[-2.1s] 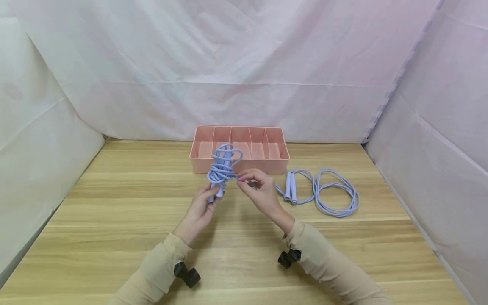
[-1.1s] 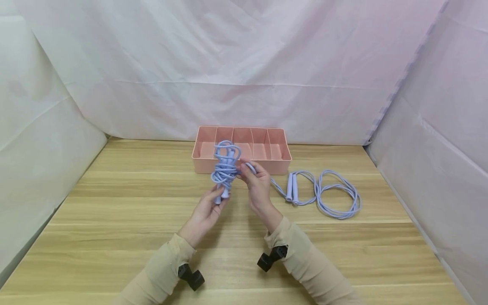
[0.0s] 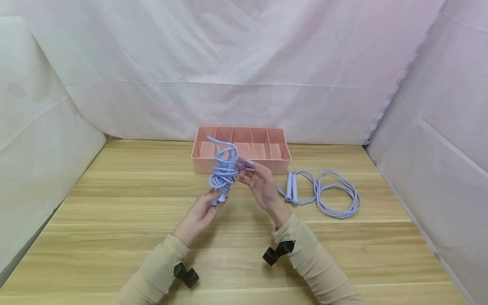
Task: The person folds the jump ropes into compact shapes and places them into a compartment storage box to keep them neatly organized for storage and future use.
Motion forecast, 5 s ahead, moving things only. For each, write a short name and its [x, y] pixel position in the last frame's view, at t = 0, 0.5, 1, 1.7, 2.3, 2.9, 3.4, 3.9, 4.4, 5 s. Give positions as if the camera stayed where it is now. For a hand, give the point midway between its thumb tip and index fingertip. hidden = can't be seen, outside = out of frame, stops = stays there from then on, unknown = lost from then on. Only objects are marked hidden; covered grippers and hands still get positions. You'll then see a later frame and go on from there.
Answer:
right hand: [246, 163] [245, 165] [243, 169] [246, 176] [243, 172] [244, 170] [250, 167] [252, 165] [247, 164] [245, 166]

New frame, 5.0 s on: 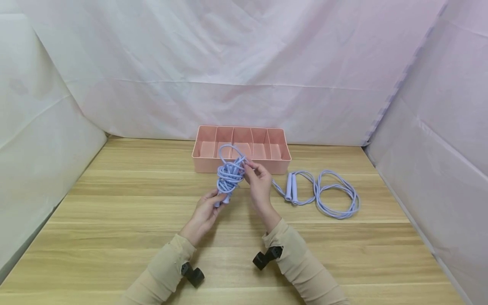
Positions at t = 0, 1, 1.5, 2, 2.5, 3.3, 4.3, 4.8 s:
light blue jump rope: [230, 175] [228, 176] [231, 175] [230, 174] [226, 172] [225, 163] [232, 157] [238, 146]
left hand: [224, 193] [222, 192] [222, 192] [220, 191] [219, 191] [222, 180] [226, 172] [236, 162]
right hand: [245, 165] [242, 167] [248, 169] [251, 163] [237, 174] [230, 176] [231, 173] [244, 158]

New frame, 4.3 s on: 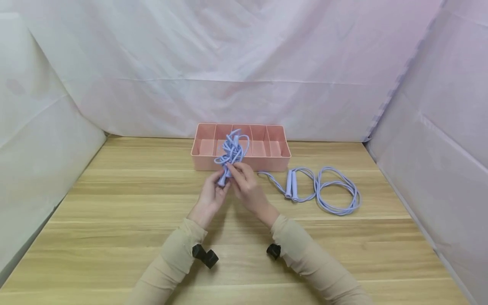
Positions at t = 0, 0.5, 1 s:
light blue jump rope: [231, 154] [237, 143] [243, 134]
left hand: [225, 169] [235, 160] [242, 147]
right hand: [229, 171] [243, 155] [248, 142]

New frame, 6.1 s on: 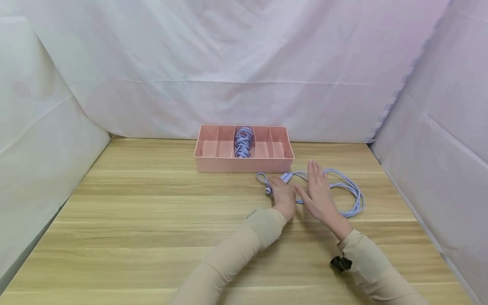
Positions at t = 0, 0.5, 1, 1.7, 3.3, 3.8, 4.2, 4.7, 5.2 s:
light blue jump rope: [325, 190] [321, 190] [315, 189] [302, 185] [268, 203] [265, 202] [253, 184] [248, 188] [255, 202]
left hand: [287, 189] [281, 190] [276, 189] [261, 182] [248, 217] [248, 217] [241, 189] [236, 196] [244, 205]
right hand: [305, 174] [305, 175] [305, 175] [306, 161] unknown

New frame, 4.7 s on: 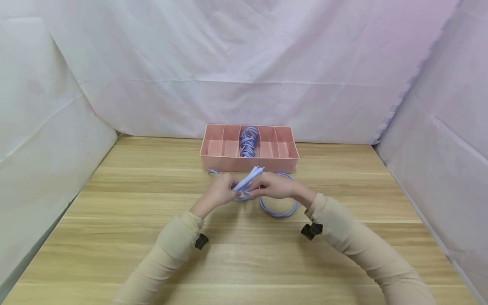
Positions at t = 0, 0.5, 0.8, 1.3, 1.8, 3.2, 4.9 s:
light blue jump rope: [255, 186] [261, 200] [260, 200] [263, 201] [263, 189] [245, 174] [256, 174]
left hand: [241, 195] [250, 204] [251, 203] [253, 202] [249, 193] [231, 168] [247, 176]
right hand: [251, 199] [249, 195] [246, 193] [244, 193] [250, 174] [254, 187] unknown

